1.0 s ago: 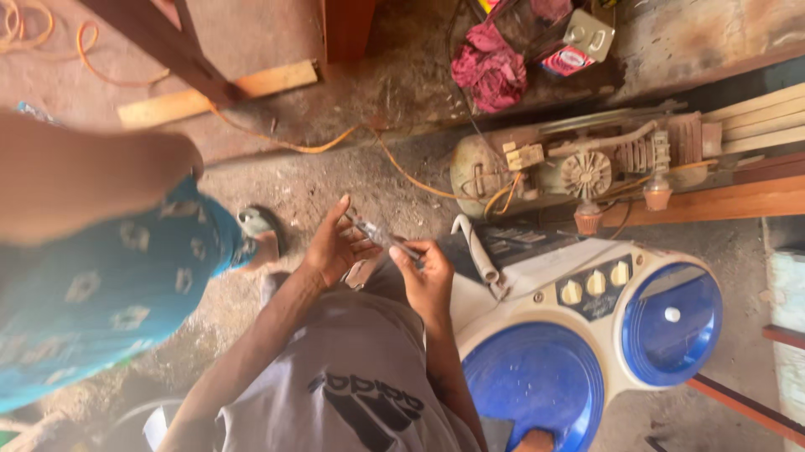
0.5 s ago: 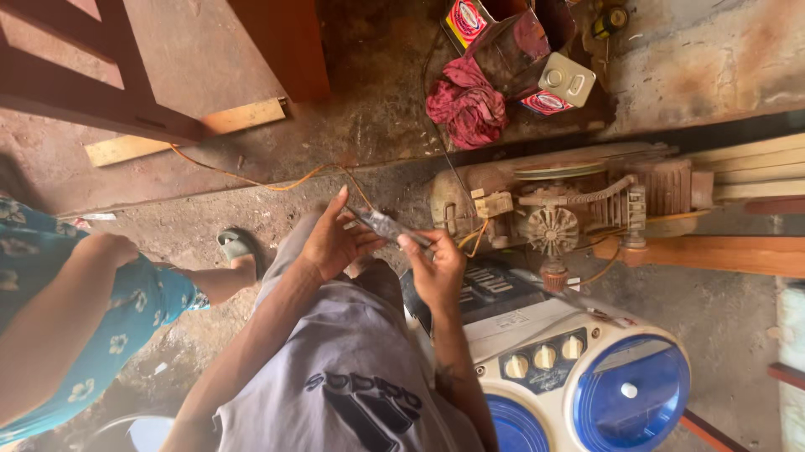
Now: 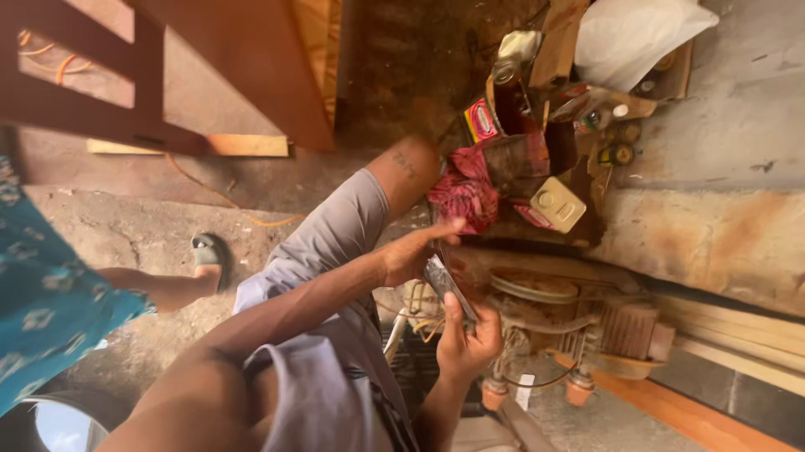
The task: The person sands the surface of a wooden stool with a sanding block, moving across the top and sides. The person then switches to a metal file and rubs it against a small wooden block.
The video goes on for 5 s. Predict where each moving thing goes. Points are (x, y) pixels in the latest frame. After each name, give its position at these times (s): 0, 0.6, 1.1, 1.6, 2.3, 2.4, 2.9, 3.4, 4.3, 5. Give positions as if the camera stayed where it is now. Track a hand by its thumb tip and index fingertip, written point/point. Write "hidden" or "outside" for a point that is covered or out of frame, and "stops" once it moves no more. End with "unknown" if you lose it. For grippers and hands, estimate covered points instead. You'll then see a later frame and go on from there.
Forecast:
gray metal scraper plate: (447, 286) outside outside outside outside outside outside outside outside outside
thin metal scraper plate: hidden (716, 33) outside outside outside outside outside outside hidden outside
left hand: (448, 216)/(454, 237) outside outside outside outside outside outside outside outside outside
right hand: (453, 304)/(464, 304) (701, 19)/(694, 33) outside outside outside outside outside outside outside outside

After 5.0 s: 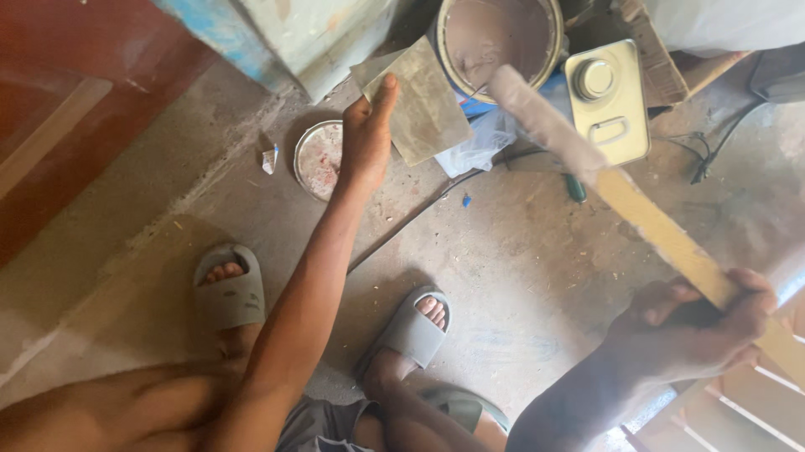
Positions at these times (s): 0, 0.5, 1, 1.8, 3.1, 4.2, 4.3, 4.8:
gray metal scraper plate: (418, 103) (411, 109) (409, 119) (371, 171) (281, 225) (281, 222) (281, 220) (287, 216)
thin metal scraper plate: (371, 73) (365, 77) (368, 86) hidden (372, 195) (352, 183) (354, 182) (378, 198)
long wooden stirring stick: (648, 220) (599, 243) (603, 250) (655, 185) (544, 103) stops
left hand: (389, 82)/(409, 86) (386, 88)/(406, 108) (386, 97)/(404, 101) (346, 151)/(357, 147) (253, 213)/(267, 207) (249, 212)/(260, 204) (250, 211)/(260, 204) (254, 208)/(264, 205)
right hand: (778, 307)/(732, 280) (700, 283)/(668, 269) (722, 303)/(686, 292) (709, 212)/(697, 188) (370, 181)/(375, 174) (357, 181)/(357, 174) (360, 180)/(360, 174) (374, 184)/(374, 176)

